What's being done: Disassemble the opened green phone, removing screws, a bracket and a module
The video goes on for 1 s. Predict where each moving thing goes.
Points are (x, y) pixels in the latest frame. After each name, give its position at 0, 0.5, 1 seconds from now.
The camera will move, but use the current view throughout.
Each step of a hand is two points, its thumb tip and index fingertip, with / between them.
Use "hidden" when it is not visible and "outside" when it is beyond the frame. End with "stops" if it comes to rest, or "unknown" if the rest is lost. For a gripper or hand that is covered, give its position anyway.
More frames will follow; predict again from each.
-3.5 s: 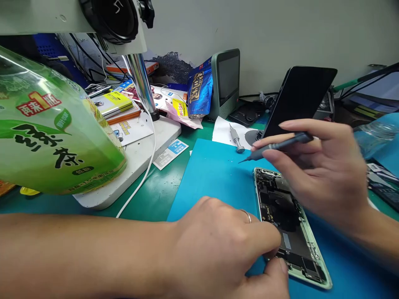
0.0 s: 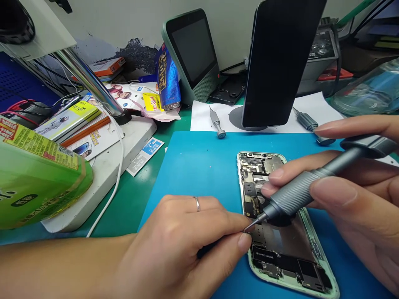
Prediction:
left hand: (241, 230)/(257, 235) (239, 232)/(262, 237) (244, 236)/(267, 230)
right hand: (336, 178)/(318, 124) (355, 167)/(320, 122) (334, 181)/(325, 127)

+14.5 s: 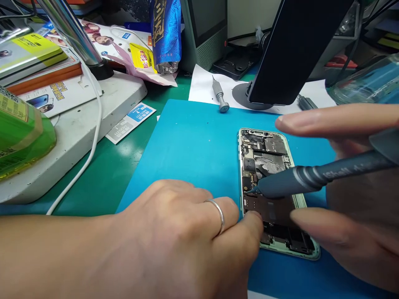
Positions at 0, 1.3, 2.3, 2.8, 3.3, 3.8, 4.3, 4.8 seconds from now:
grey precision screwdriver: (324, 174) hidden (330, 154) (328, 151) (343, 131) (337, 140) (336, 152) (329, 156)
left hand: (240, 240)/(242, 239) (227, 229)/(215, 259) (222, 227)/(211, 258) (221, 226)/(209, 252) (228, 220)/(231, 234) (229, 228)/(216, 249) (231, 225)/(210, 249) (228, 221)/(211, 245)
right hand: (283, 197)/(287, 118) (280, 180)/(299, 103) unknown

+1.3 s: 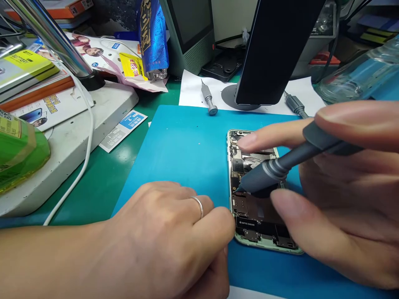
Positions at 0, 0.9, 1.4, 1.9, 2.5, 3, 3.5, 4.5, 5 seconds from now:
grey precision screwdriver: (293, 159) (293, 153) (293, 151) (305, 132) (306, 139) (304, 150) (300, 154) (327, 132) (311, 132)
left hand: (215, 228)/(203, 258) (212, 227)/(200, 257) (210, 226)/(197, 251) (215, 220)/(217, 233) (217, 227)/(205, 248) (219, 224)/(199, 249) (217, 220)/(200, 245) (230, 213)/(248, 187) (255, 217)/(262, 220)

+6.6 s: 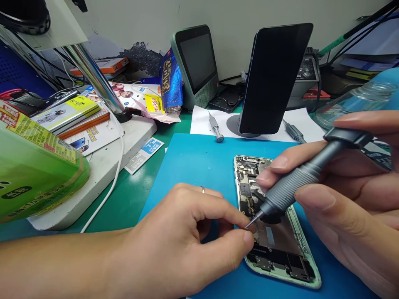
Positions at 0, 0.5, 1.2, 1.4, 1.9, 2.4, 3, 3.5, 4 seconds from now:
grey precision screwdriver: (307, 174) (310, 176) (321, 177) (317, 177) (322, 179) (320, 178) (316, 176) (315, 177) (311, 178)
left hand: (254, 234)/(257, 245) (252, 236)/(253, 258) (250, 233)/(259, 255) (254, 237)/(258, 246) (255, 238)/(259, 247) (256, 233)/(263, 243) (257, 238)/(258, 241) (253, 237)/(260, 248) (252, 237)/(262, 250)
right hand: (364, 202)/(367, 123) (337, 204)/(367, 129) (301, 189)/(339, 125) (294, 188)/(332, 124) (303, 193)/(347, 126) (355, 205)/(370, 117) (302, 187)/(337, 122) (303, 188)/(333, 120) (293, 187)/(322, 122)

